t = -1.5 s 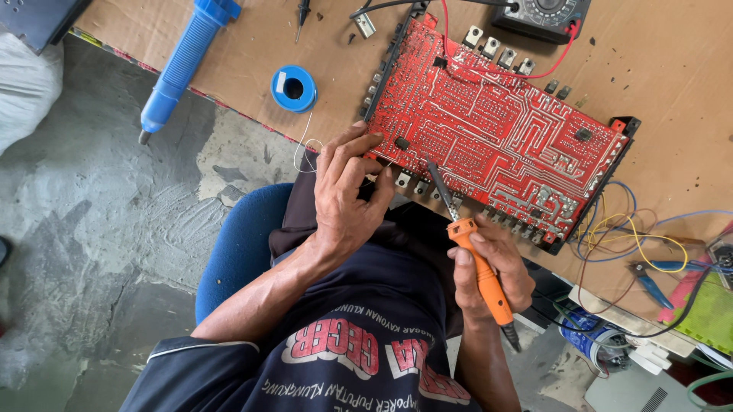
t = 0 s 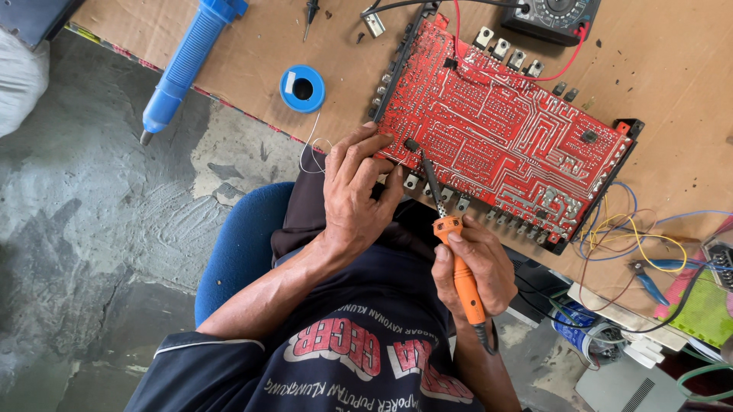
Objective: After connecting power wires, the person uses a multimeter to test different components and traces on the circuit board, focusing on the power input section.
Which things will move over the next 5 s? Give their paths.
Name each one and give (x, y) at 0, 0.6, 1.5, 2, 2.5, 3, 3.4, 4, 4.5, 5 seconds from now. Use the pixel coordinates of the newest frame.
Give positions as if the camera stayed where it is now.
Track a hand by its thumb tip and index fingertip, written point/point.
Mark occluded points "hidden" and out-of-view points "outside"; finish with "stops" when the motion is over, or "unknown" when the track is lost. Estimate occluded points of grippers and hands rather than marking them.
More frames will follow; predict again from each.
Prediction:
orange soldering iron: (455, 245) (469, 260) (549, 218) (546, 214) (542, 214) (538, 229) (506, 214) (501, 210) (500, 211) (526, 225)
red circuit board: (502, 135) (502, 135) (516, 140) stops
left hand: (399, 163)/(391, 171) (401, 169)/(392, 171) (410, 145)/(398, 149) (416, 139)/(408, 140) (419, 142)/(413, 141) (437, 145)/(429, 148) stops
right hand: (443, 243)/(453, 233) (461, 263)/(475, 249) (508, 217)/(543, 211) (509, 210)/(542, 204) (512, 210)/(535, 204) (526, 241)/(547, 222) (502, 219)/(513, 207) (499, 218)/(509, 205) (496, 219)/(507, 207) (521, 233)/(531, 219)

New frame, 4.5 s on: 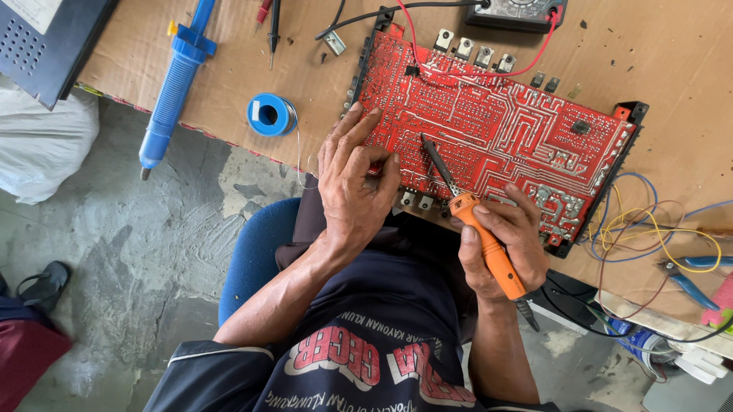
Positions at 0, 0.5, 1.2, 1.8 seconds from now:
orange soldering iron: (473, 217) (499, 231) (487, 219) (549, 224)
left hand: (396, 152)/(388, 160) (394, 153)/(386, 159) (438, 222)/(433, 218) (421, 166)/(412, 166)
right hand: (468, 226)/(480, 213) (493, 240)/(506, 224) (464, 219)/(475, 215) (527, 232)/(544, 223)

